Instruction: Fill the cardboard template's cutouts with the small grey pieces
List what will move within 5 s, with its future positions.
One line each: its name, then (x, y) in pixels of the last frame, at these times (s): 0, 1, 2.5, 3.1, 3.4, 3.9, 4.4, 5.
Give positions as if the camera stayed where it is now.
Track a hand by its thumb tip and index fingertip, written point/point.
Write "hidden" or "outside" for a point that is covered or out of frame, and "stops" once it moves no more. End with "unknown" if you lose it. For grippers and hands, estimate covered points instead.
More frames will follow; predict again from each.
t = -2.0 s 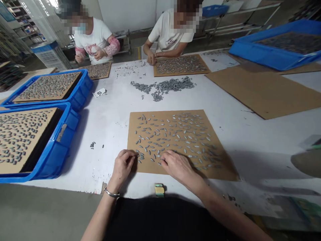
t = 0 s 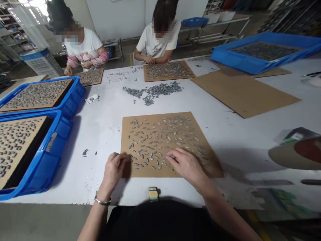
handful of small grey pieces: hidden hidden (123, 133) (133, 144) (135, 135) (137, 136) (145, 141) (149, 143)
left hand: (124, 158)/(126, 158) (116, 128)/(118, 132) (116, 127)/(121, 124) (133, 137)/(133, 136) (134, 129)/(135, 126) (133, 130)/(135, 128) (144, 133)/(145, 134) (149, 136)/(149, 136)
right hand: (170, 155)/(168, 158) (161, 110)/(160, 109) (117, 120)/(118, 120) (147, 124)/(144, 125) (158, 118)/(157, 120) (140, 132)/(135, 132) (150, 137)/(147, 140) (155, 138)/(152, 139)

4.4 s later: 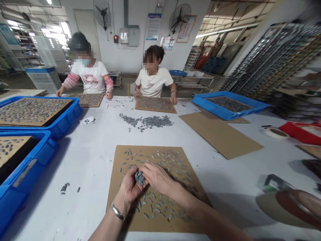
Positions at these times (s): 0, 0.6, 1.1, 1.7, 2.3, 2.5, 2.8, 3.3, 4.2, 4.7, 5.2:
left hand: (139, 167)/(140, 168) (145, 171)/(144, 171) (147, 171)/(146, 174) (133, 165)/(135, 163) (136, 166)/(138, 166) (135, 166)/(137, 165) (132, 167)/(135, 164) (138, 168)/(140, 169) (134, 166)/(137, 165) (139, 168)/(141, 167) (137, 166)/(140, 166)
right hand: (145, 173)/(142, 176) (150, 175)/(147, 176) (150, 174)/(146, 174) (151, 151)/(148, 152) (149, 165)/(146, 165) (152, 155)/(150, 155) (145, 158)/(144, 159) (144, 174)/(140, 176) (142, 164)/(139, 166) (147, 171)/(144, 174) (153, 150)/(153, 153)

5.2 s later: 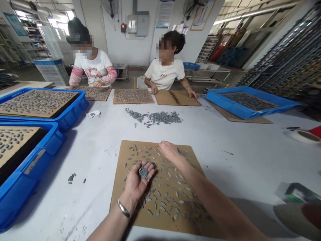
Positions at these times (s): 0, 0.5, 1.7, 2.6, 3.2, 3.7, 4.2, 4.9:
handful of small grey pieces: (143, 173) (148, 178) (146, 177) (147, 177) (150, 181) (148, 188) (137, 181) (142, 182)
left hand: (142, 163)/(145, 162) (146, 166)/(148, 166) (145, 165)/(147, 166) (146, 166)/(148, 165) (146, 167)/(150, 170) (148, 175)/(151, 177) (137, 168)/(140, 168) (138, 167)/(143, 170)
right hand: (159, 147)/(158, 149) (153, 175)/(149, 178) (159, 155)/(157, 157) (156, 145)/(153, 146) (153, 175)/(148, 178) (155, 185)/(150, 187) (150, 164)/(147, 164) (145, 170)/(142, 172)

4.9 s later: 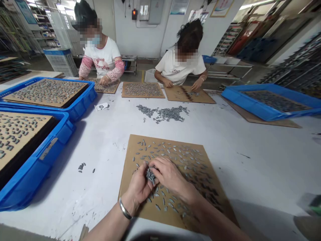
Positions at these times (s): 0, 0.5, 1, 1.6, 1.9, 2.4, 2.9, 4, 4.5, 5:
left hand: (146, 161)/(152, 164) (146, 162)/(152, 164) (149, 162)/(156, 167) (146, 160)/(152, 162) (143, 159)/(150, 162) (146, 160)/(154, 167) (148, 162)/(152, 163) (160, 168)/(157, 166) unknown
right hand: (154, 164)/(150, 167) (154, 147)/(151, 148) (155, 172)/(151, 176) (149, 139)/(148, 142) (149, 148)/(148, 151) (153, 175)/(150, 177) (158, 143)/(156, 144) (160, 174)/(157, 174) (193, 158)/(189, 156) (196, 143)/(193, 142)

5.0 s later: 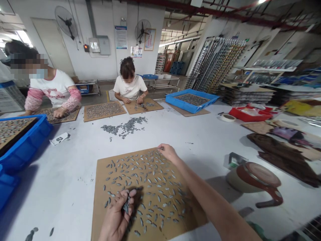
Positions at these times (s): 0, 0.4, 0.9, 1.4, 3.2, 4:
right hand: (159, 150)/(157, 149) (147, 174)/(143, 174) (157, 162)/(153, 161) (164, 152)/(162, 151) (163, 155)/(162, 157) (156, 159)/(157, 161)

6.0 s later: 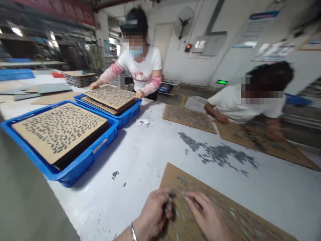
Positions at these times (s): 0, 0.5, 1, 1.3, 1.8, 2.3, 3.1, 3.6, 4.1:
handful of small grey pieces: (166, 205) (164, 201) (161, 197) (160, 195) (160, 195) (163, 198) (161, 197) (165, 200) (155, 189)

